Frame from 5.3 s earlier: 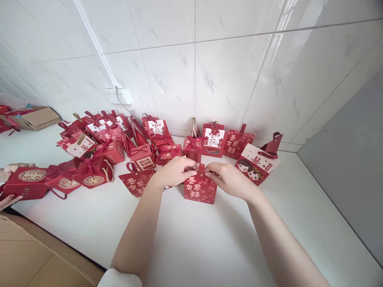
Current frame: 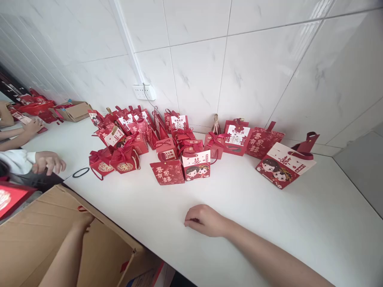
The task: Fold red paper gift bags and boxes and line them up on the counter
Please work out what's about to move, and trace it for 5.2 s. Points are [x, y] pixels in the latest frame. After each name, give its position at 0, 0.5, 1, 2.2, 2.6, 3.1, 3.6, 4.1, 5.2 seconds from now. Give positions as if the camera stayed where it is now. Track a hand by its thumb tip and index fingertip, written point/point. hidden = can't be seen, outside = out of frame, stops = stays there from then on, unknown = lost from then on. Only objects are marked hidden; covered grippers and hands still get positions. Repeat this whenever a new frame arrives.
small red and cream gift box with cartoon couple: [197, 165] [197, 165] [218, 172] [216, 173] [216, 172] [215, 171] [215, 173] [218, 171] [220, 175]
right hand: [188, 223]/[187, 228] [215, 158]/[208, 155] [234, 156]/[228, 156] [225, 158]/[225, 163] [224, 158]/[223, 160] [222, 161]/[221, 162] [222, 163]/[223, 162] [227, 159]/[225, 161] [231, 159]/[232, 158]

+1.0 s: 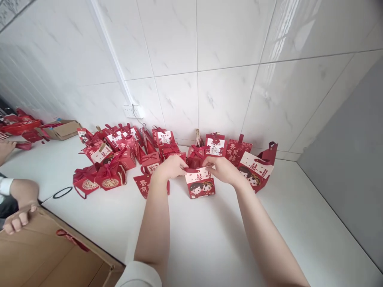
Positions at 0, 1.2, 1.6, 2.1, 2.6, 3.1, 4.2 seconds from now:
right hand: [210, 167]/[205, 167] [201, 169]/[203, 174] [200, 169]/[200, 171] [199, 172]/[200, 173] [200, 174]/[201, 173] [204, 170]/[203, 172] [203, 170]/[206, 168]

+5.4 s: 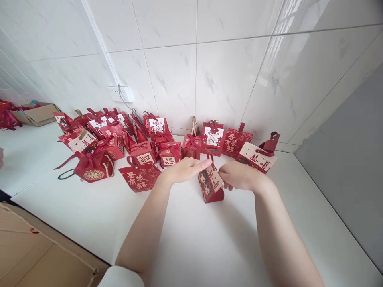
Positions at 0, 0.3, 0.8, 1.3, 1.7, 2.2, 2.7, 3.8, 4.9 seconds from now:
small red and cream gift box with cartoon couple: [211, 183] [207, 181] [204, 177] [203, 177] [202, 175] [200, 174] [203, 174] [203, 159] [217, 168]
left hand: [208, 167]/[205, 170] [201, 168]/[205, 163] [198, 159]/[205, 158] [200, 159]/[203, 161] [199, 160]/[201, 158] [203, 158]/[200, 163] [206, 160]/[205, 163] [193, 158]/[191, 157] [194, 166]/[201, 163]
right hand: [217, 175]/[222, 186] [216, 170]/[216, 174] [215, 155]/[214, 155] [212, 152]/[212, 152] [211, 160]/[210, 159] [207, 160]/[209, 162] [205, 158]/[206, 158] [213, 155]/[215, 153] [222, 158]/[216, 156]

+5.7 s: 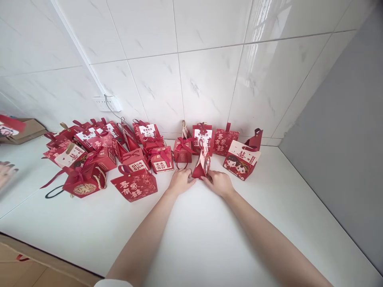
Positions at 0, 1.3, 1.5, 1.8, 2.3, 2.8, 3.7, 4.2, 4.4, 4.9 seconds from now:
small red and cream gift box with cartoon couple: [203, 162] [210, 161] [213, 162] [207, 164] [205, 165] [203, 160] [202, 161] stops
left hand: [196, 179]/[191, 175] [191, 171]/[191, 172] [198, 173]/[195, 170] [194, 171]/[194, 165] [202, 178]/[199, 177] [197, 174]/[192, 172] [194, 176]/[193, 177] [194, 176]/[194, 177] [198, 176]/[198, 178] [191, 171]/[191, 175]
right hand: [204, 177]/[210, 179] [204, 180]/[206, 183] [223, 167]/[221, 166] [230, 162]/[228, 159] [206, 174]/[210, 175] [209, 174]/[212, 173] [208, 176]/[209, 177] [209, 174]/[210, 177] [206, 174]/[206, 175] [203, 177]/[208, 179]

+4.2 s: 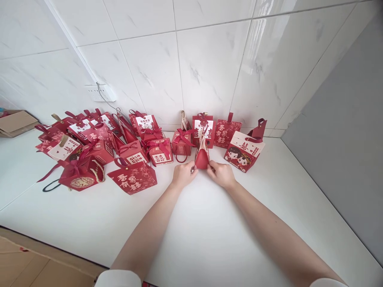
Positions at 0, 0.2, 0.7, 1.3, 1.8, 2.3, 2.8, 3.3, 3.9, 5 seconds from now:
small red and cream gift box with cartoon couple: [202, 154] [201, 153] [202, 155] [200, 158] [200, 159] [197, 157] [200, 161] [202, 160] [208, 164] [202, 159]
left hand: [194, 168]/[194, 169] [198, 168]/[198, 170] [191, 163]/[191, 167] [196, 169]/[193, 172] [196, 169]/[193, 173] [193, 160]/[191, 167] [199, 168]/[195, 159] [200, 166]/[199, 157] [200, 165]/[199, 154] [198, 169]/[194, 155]
right hand: [210, 166]/[211, 169] [207, 166]/[207, 168] [203, 169]/[208, 171] [207, 171]/[210, 174] [207, 171]/[211, 175] [210, 170]/[209, 165] [208, 168]/[208, 156] [207, 166]/[206, 157] [226, 154]/[219, 156] [214, 168]/[214, 166]

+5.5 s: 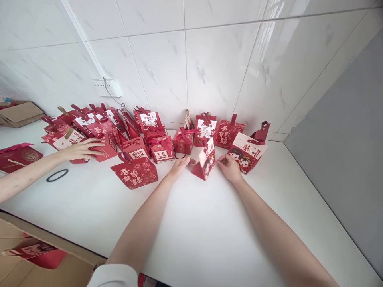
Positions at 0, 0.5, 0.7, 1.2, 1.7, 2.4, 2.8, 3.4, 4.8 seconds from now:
small red and cream gift box with cartoon couple: [205, 160] [208, 164] [208, 166] [211, 168] stops
left hand: [191, 159]/[196, 163] [202, 175]/[197, 156] [202, 177]/[200, 160] [202, 177]/[200, 166] [202, 178]/[200, 166] [202, 176]/[201, 164] [146, 153]/[157, 144] [110, 164]/[118, 149] [127, 157]/[120, 166]
right hand: [217, 162]/[218, 161] [217, 164]/[213, 164] [217, 165]/[213, 165] [217, 168]/[215, 167] stops

